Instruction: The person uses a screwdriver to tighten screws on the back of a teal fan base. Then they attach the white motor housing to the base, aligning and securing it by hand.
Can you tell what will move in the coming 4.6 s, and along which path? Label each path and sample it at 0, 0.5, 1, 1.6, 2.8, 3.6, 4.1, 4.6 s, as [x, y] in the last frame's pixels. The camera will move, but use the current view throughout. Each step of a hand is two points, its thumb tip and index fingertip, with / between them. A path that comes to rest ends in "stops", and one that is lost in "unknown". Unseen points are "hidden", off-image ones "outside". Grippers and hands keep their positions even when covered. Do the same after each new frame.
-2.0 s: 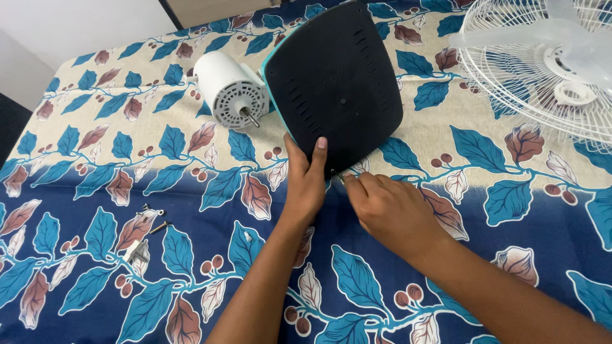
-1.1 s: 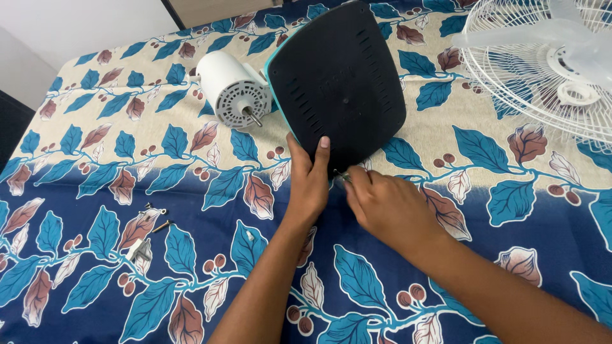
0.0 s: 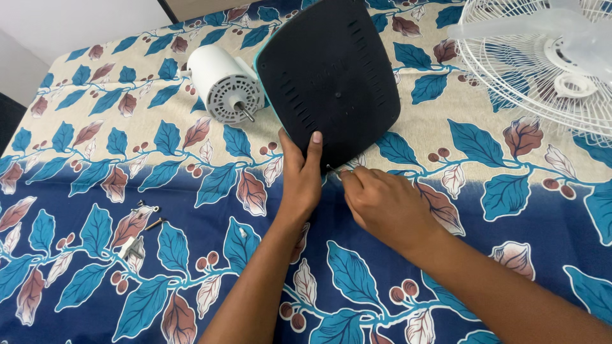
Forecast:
right hand: [347, 189]/[350, 180] [344, 182]/[350, 185] [347, 188]/[343, 170] [344, 187]/[352, 183] [360, 190]/[346, 169] [350, 192]/[356, 175] [343, 190]/[348, 176] [349, 191]/[352, 177]

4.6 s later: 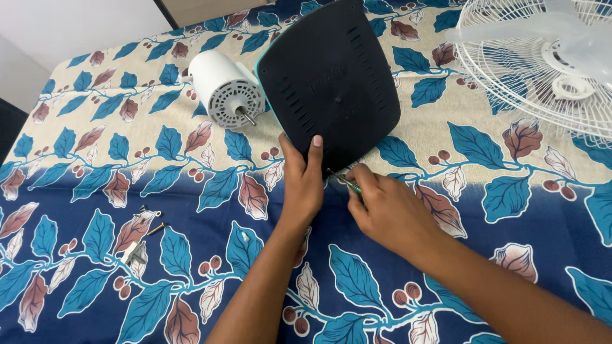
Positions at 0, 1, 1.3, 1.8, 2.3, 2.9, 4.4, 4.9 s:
teal fan base with black bottom plate and white motor housing: [329, 86] [327, 86] [330, 87] [312, 113] [304, 116] [303, 116] [277, 101] [290, 95]
green-handled screwdriver: [350, 184] [349, 180] [362, 175] [432, 104] [441, 113] [409, 86] [390, 114] [409, 110]
small silver screw: [329, 170] [329, 169] [297, 172] stops
left hand: [316, 137]/[303, 128] [314, 137]/[300, 125] [315, 137]/[305, 127] [277, 124]/[273, 119] [265, 125]/[276, 126] [265, 124]/[276, 126] [238, 128]/[250, 137] [279, 126]/[275, 124]
right hand: [350, 193]/[353, 179] [346, 183]/[346, 187] [346, 173]/[344, 173] [430, 107]/[433, 108] [438, 116]/[434, 109] [393, 112]/[399, 97] [389, 136]/[392, 128] [400, 119]/[397, 117]

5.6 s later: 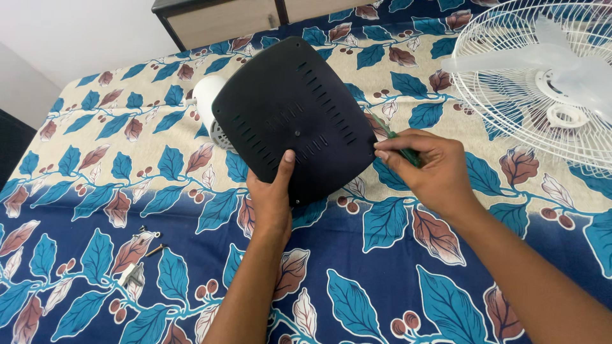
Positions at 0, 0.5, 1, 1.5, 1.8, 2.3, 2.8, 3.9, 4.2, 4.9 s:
teal fan base with black bottom plate and white motor housing: [294, 121] [296, 120] [311, 124] [311, 124] [311, 124] [311, 124] [311, 124] [311, 124] [310, 126] [293, 111]
green-handled screwdriver: [394, 140] [386, 140] [378, 147] [358, 155] [355, 159] [358, 161] [356, 163] [381, 147] [398, 143] [394, 138]
small silver screw: [375, 148] [371, 154] [369, 165] [349, 171] [346, 174] [354, 181] [354, 180] [366, 166] [384, 162] [378, 153]
left hand: [291, 153]/[283, 149] [293, 152]/[279, 148] [304, 159]/[237, 144] [351, 178]/[343, 164] [351, 177]/[328, 150] [356, 181]/[340, 157] [348, 180]/[322, 147] [323, 167]/[293, 144] [300, 159]/[261, 140] [303, 157]/[291, 146]
right hand: [383, 158]/[377, 148] [380, 166]/[373, 154] [379, 170]/[371, 160] [386, 162]/[354, 162] [378, 170]/[353, 168] [359, 176]/[352, 175] [364, 177]/[353, 176] [369, 176]/[369, 164] [387, 170]/[388, 161] [380, 164]/[382, 154]

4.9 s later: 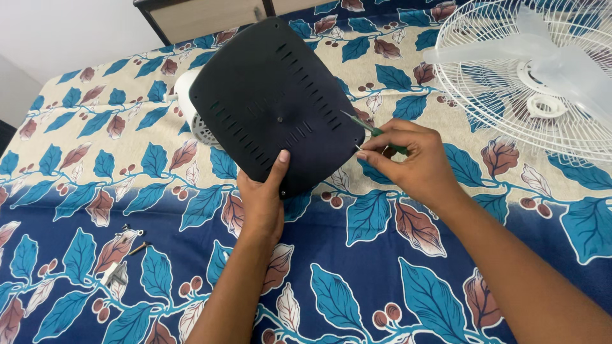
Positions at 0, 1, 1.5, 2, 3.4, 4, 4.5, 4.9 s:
teal fan base with black bottom plate and white motor housing: [275, 108] [287, 112] [290, 113] [289, 114] [279, 112] [282, 109] stops
green-handled screwdriver: [375, 133] [366, 131] [368, 134] [366, 136] [373, 133] [376, 155] stops
small silver screw: [359, 148] [363, 149] [360, 156] [361, 156] [344, 148] stops
left hand: [285, 154]/[274, 144] [297, 159]/[284, 150] [297, 159]/[281, 149] [297, 160]/[279, 153] [288, 153]/[268, 145] [291, 153]/[271, 144] stops
right hand: [362, 159]/[364, 149] [365, 155]/[370, 147] [363, 160]/[367, 151] [364, 165]/[364, 152] [377, 140]/[366, 107] [369, 158]/[371, 153] [369, 159]/[371, 155] [367, 161]/[374, 149]

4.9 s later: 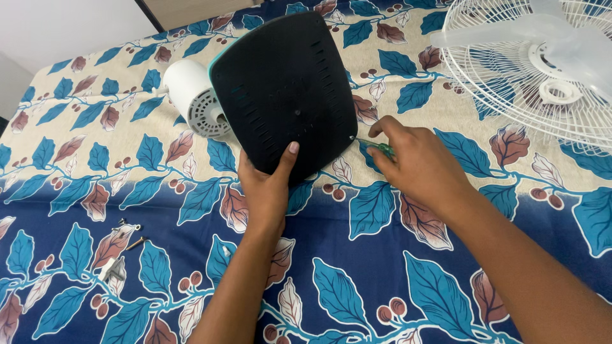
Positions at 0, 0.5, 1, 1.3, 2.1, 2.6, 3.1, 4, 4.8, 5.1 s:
green-handled screwdriver: [380, 147] [371, 145] [370, 143] [374, 148] [366, 144] [369, 146] [378, 147] [372, 144] [376, 147] [376, 149]
right hand: [371, 153]/[378, 139] [367, 149]/[378, 153] [370, 150]/[372, 147] [367, 151]/[374, 141] [366, 148]/[376, 151] [371, 152]/[371, 150] [374, 155]/[379, 142] stops

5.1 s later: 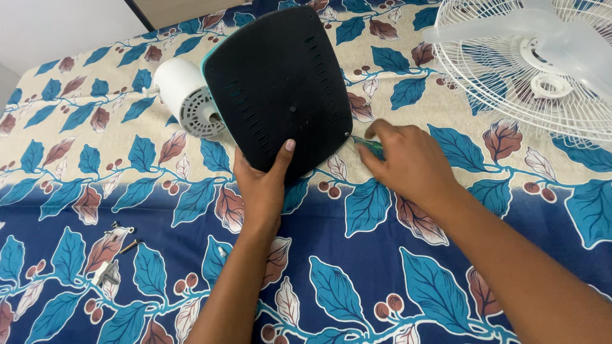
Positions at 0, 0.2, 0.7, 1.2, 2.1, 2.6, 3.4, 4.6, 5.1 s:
right hand: [362, 149]/[373, 140] [367, 147]/[373, 144] [366, 146]/[372, 142] [365, 147]/[370, 144] [364, 151]/[369, 137] [364, 149]/[370, 149] [362, 148]/[369, 148] [363, 145]/[367, 145] [365, 144]/[364, 155]

